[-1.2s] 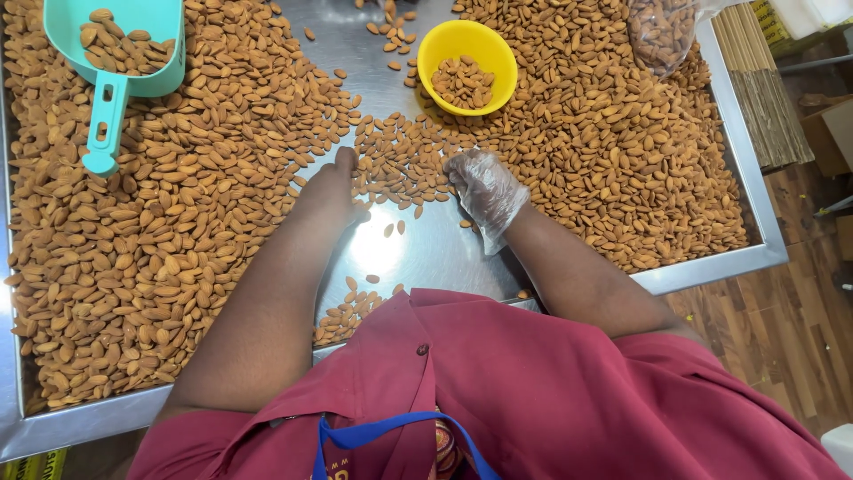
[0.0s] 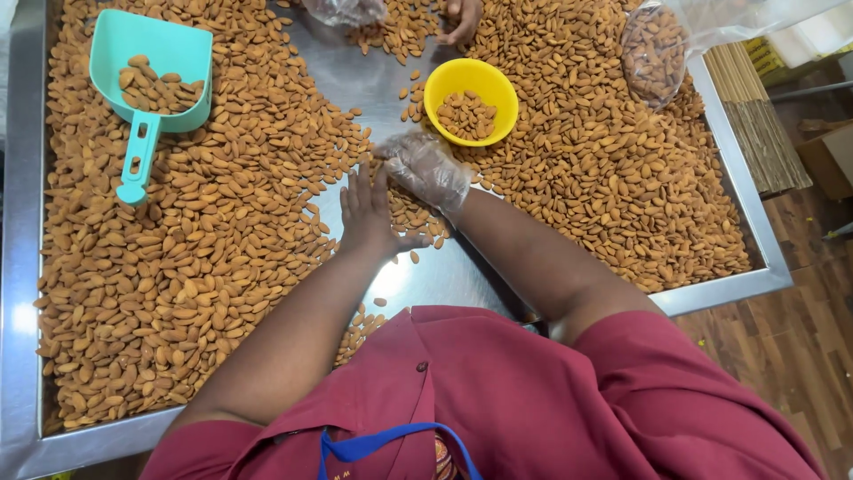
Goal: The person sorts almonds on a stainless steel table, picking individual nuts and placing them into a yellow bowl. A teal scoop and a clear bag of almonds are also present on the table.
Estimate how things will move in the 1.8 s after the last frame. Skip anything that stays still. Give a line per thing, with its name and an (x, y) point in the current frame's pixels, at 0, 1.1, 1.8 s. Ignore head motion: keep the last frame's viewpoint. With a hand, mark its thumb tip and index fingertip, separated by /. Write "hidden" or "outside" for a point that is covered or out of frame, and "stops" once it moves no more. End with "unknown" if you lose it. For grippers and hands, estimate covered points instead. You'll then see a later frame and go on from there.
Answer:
left hand: (431, 241)/(384, 165) (411, 192)/(417, 171) (346, 178)/(346, 168)
right hand: (388, 172)/(380, 156) (479, 165)/(444, 158) (521, 136)/(491, 134)

